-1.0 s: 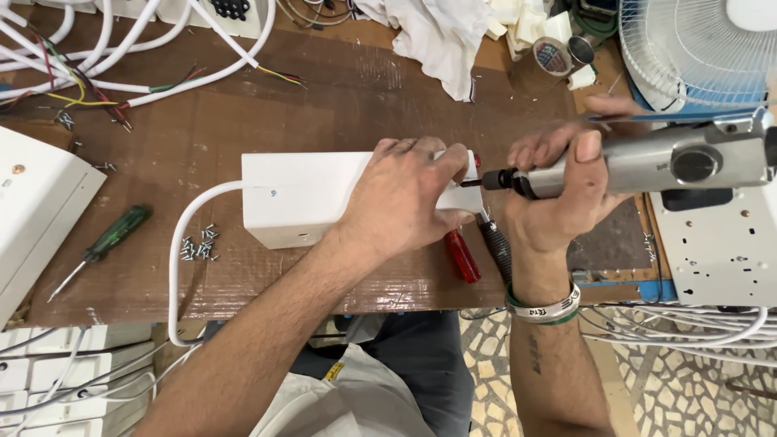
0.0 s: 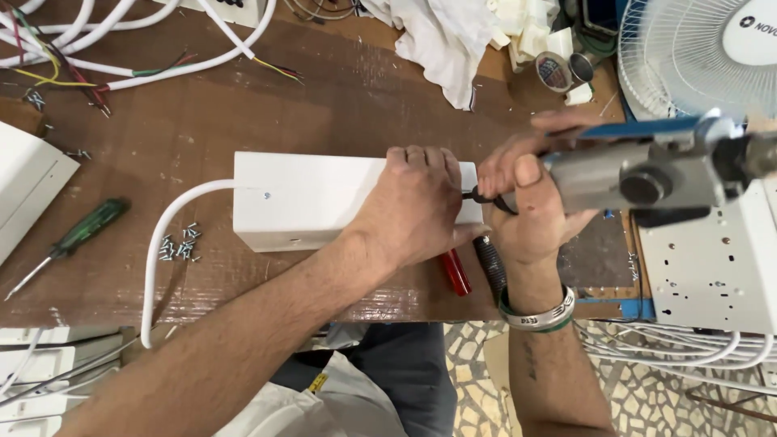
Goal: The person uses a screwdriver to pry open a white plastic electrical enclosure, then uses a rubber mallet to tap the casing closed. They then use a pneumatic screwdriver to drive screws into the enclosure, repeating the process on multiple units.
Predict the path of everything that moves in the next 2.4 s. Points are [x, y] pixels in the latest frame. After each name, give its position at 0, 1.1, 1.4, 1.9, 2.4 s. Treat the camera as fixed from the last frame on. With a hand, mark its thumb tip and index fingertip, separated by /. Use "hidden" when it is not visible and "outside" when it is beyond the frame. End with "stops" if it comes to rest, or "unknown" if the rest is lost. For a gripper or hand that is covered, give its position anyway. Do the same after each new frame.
silver pneumatic screwdriver: [613, 180] [589, 147] [583, 147] [596, 142] [603, 112]
left hand: [484, 225]/[430, 186] [487, 214]/[428, 178] [486, 211]/[433, 177] [486, 214]/[431, 178] [476, 218]/[430, 163]
right hand: [522, 158]/[551, 123] [497, 146]/[524, 121] [492, 147]/[519, 122] [503, 142]/[533, 118] [503, 124]/[520, 77]

